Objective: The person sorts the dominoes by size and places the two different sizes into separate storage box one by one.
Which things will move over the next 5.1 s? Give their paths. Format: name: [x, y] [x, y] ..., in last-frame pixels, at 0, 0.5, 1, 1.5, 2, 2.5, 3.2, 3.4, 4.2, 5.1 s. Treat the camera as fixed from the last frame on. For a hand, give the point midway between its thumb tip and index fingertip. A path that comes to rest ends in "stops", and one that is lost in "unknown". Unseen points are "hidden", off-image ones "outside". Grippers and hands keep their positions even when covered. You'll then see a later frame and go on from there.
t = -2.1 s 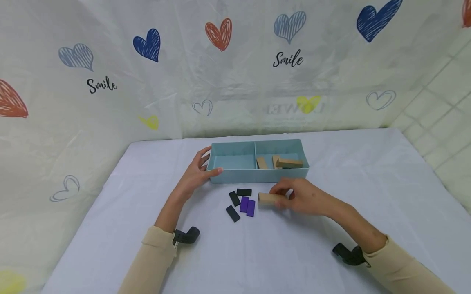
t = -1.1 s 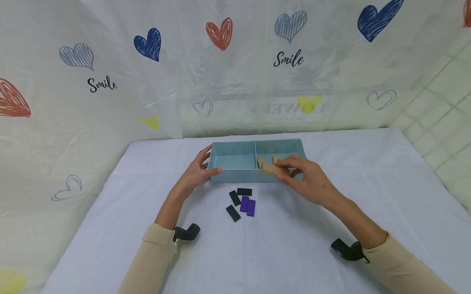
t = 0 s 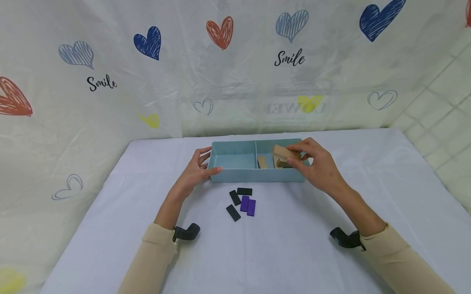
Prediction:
right hand: [294, 156] [295, 154] [296, 153] [296, 149] [297, 150] [291, 153] [280, 166] [277, 170] [269, 184] [265, 198]

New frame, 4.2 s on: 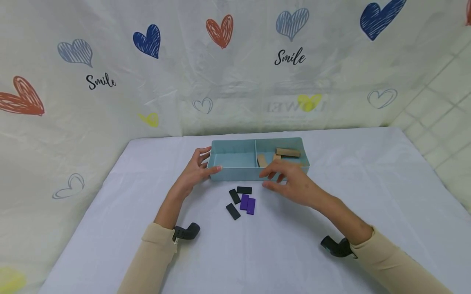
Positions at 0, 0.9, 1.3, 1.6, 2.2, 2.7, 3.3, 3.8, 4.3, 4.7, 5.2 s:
small purple domino: [251, 206] [251, 206] [251, 206] [251, 206] [251, 206] [250, 208] [250, 203] [246, 192] [246, 180] [247, 174] [248, 165]
right hand: [268, 183] [264, 197] [261, 206] [260, 208] [259, 211] [256, 211] [255, 207] [252, 195] [252, 183] [253, 177] [254, 168]

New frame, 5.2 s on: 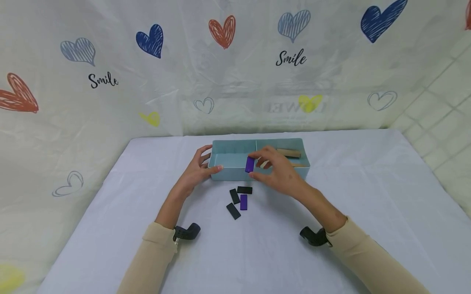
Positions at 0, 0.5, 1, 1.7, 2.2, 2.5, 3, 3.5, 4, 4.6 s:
right hand: [255, 167] [256, 160] [255, 157] [258, 158] [258, 165] [257, 172] [257, 179] [257, 185] [257, 188] [256, 199]

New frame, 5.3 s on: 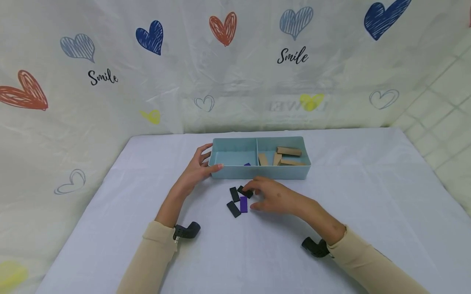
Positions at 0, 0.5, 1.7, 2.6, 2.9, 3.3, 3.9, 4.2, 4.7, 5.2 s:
small black domino: [245, 192] [246, 194] [245, 191] [244, 169] [246, 162] [244, 158] [246, 154] [241, 162] stops
right hand: [253, 201] [250, 199] [249, 195] [248, 172] [248, 164] [248, 160] [250, 156] [252, 153] [255, 159] [255, 168]

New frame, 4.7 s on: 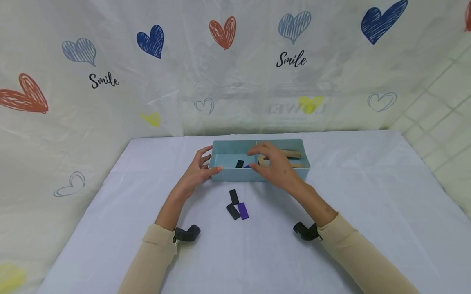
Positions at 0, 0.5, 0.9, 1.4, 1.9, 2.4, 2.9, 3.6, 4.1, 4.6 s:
right hand: [255, 161] [255, 171] [253, 179] [251, 187] [251, 194] [251, 204] [252, 210] [249, 218] stops

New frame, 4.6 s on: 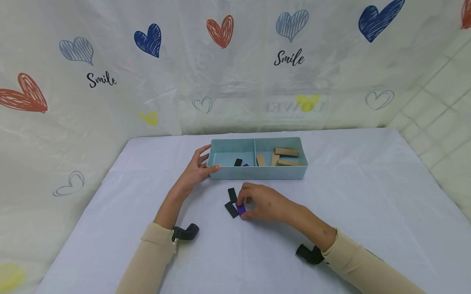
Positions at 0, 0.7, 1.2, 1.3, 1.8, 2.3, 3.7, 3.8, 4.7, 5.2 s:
small purple domino: [241, 209] [239, 194] [239, 181] [239, 178] [241, 169] [242, 162] hidden hidden hidden hidden
right hand: [246, 215] [245, 200] [246, 187] [246, 184] [247, 174] [247, 167] [249, 161] [250, 162] [248, 173] [245, 186]

